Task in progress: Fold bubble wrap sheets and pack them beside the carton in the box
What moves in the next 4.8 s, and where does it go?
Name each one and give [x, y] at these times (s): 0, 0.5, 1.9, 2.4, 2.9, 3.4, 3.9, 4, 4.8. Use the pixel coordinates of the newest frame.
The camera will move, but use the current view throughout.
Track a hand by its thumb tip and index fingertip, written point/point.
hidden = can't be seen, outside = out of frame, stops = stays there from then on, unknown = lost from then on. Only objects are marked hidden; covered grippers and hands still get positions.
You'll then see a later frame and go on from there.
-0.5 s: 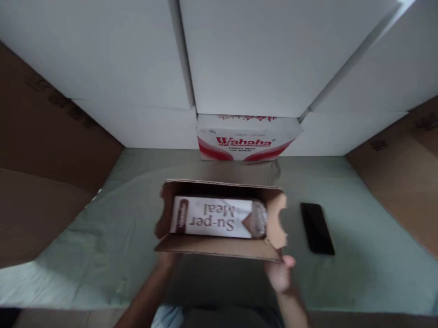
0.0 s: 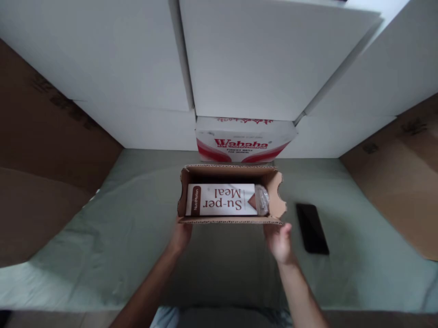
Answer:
bubble wrap sheet: [262, 200] [258, 194] [259, 253] [228, 232] [225, 241] [243, 247] [237, 245] [237, 245] [239, 239]
open brown cardboard box with Su-per Meal carton: [231, 195] [231, 183] stops
right hand: [283, 224]/[251, 208] [276, 190]/[278, 172] [255, 238]/[253, 239] [238, 256]/[240, 237] [246, 256]/[246, 238] [217, 256]/[225, 231] [232, 238]/[233, 218] [232, 238]/[233, 217] [249, 257]/[251, 236]

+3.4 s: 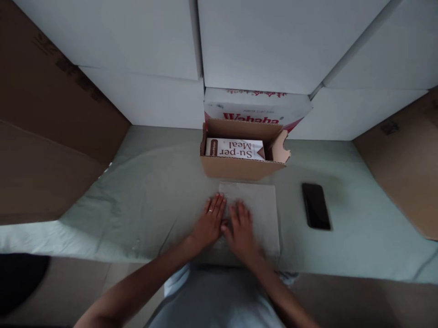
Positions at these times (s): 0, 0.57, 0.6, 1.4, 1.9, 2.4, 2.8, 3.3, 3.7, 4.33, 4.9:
bubble wrap sheet: [249, 219] [243, 217] [243, 217] [245, 212] [235, 210] [234, 206] [235, 205] [234, 206] [234, 210] [234, 208] [230, 209]
left hand: [224, 219]/[227, 200] [241, 210]/[243, 192] [241, 211]/[241, 191] [217, 248]/[231, 239] [214, 234]/[221, 229] [211, 213]/[211, 201] [213, 209]/[214, 197] [213, 230]/[217, 213] [207, 220]/[214, 216] [209, 205]/[207, 191] [238, 231]/[242, 215]
right hand: [224, 226]/[232, 205] [239, 211]/[240, 194] [238, 211]/[240, 193] [254, 228]/[257, 210] [260, 236]/[253, 230] [258, 222]/[256, 209] [258, 222]/[253, 213] [254, 231]/[250, 215] [262, 224]/[256, 218] [258, 213]/[253, 205] [254, 237]/[243, 230]

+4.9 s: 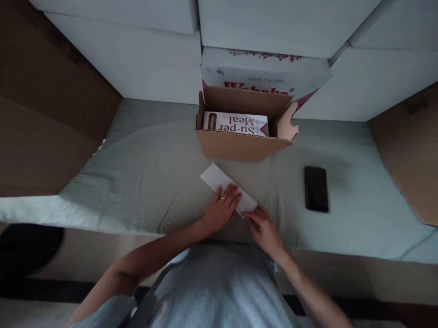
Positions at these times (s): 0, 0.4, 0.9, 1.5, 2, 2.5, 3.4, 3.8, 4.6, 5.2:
bubble wrap sheet: [229, 190] [226, 194] [224, 192] [222, 190] [225, 193] [224, 186] [231, 193] [234, 203] [280, 125] [272, 132]
left hand: [236, 210]/[241, 195] [218, 211]/[235, 205] [224, 215]/[226, 211] [220, 201]/[220, 204] [218, 208]/[223, 191] [221, 189]/[218, 175] [233, 199]/[231, 190] [235, 208]/[235, 202] [250, 155]/[234, 141] [244, 155]/[233, 140]
right hand: [252, 217]/[241, 210] [245, 217]/[235, 210] [234, 207]/[232, 199] [231, 199]/[230, 192] [232, 209]/[225, 200] [232, 188]/[229, 174] [233, 200]/[234, 192] [237, 208]/[236, 198] [286, 120]/[291, 122] [273, 131]/[271, 133]

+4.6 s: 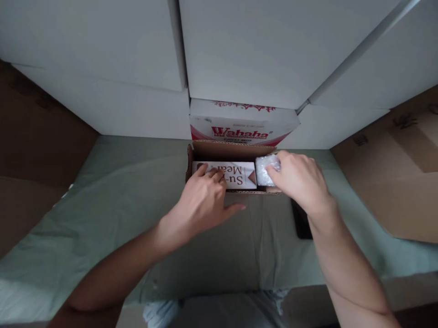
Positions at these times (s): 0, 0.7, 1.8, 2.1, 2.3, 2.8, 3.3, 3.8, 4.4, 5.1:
bubble wrap sheet: [266, 169] [260, 176] [258, 201] [259, 197] [260, 194] [262, 187] [267, 186] [262, 178] [246, 238] [226, 237]
open brown cardboard box with Su-per Meal carton: [234, 169] [234, 169] [221, 203] [224, 197] [226, 192] [232, 181] [232, 177] stops
right hand: [271, 166]/[275, 166] [260, 173]/[258, 174] [265, 220]/[251, 208] unknown

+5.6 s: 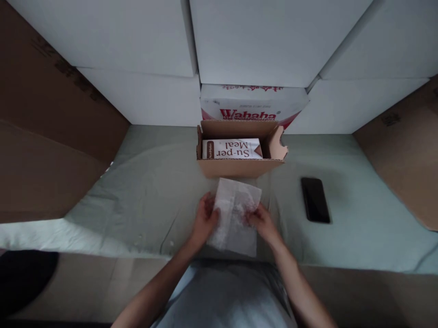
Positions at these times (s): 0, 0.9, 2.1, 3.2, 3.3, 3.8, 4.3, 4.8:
bubble wrap sheet: [235, 217] [235, 213] [239, 210] [235, 208] [232, 207] stops
left hand: [219, 208]/[214, 196] [213, 219]/[227, 204] [229, 215]/[229, 197] [216, 236]/[218, 235] [214, 238]/[217, 235] [209, 220]/[213, 217] [209, 218]/[208, 207] [213, 231]/[218, 218]
right hand: [248, 214]/[246, 210] [254, 211]/[261, 192] [246, 213]/[252, 196] [263, 232]/[255, 226] [262, 230]/[254, 225] [262, 223]/[262, 213] [258, 221]/[258, 210] [255, 229]/[251, 215]

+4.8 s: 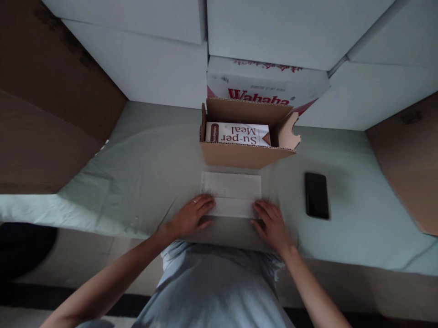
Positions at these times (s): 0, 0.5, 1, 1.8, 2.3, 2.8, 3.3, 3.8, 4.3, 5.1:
bubble wrap sheet: [231, 194] [231, 197] [231, 195] [229, 195] [232, 199] [221, 199] [222, 199] [220, 192] [222, 193] [223, 197]
left hand: [211, 218]/[217, 205] [206, 210]/[212, 205] [207, 197]/[205, 200] [203, 188]/[200, 179] [224, 209]/[229, 192] [217, 225]/[228, 209] [218, 227]/[224, 216] [216, 205]/[217, 197] [216, 200]/[217, 196] [220, 192]/[220, 188]
right hand: [253, 219]/[251, 206] [262, 213]/[255, 207] [258, 201]/[258, 195] [256, 196]/[255, 191] [252, 196]/[251, 184] [236, 215]/[231, 203] [233, 223]/[227, 218] [230, 207]/[230, 194] [231, 212]/[222, 203] [229, 209]/[225, 196]

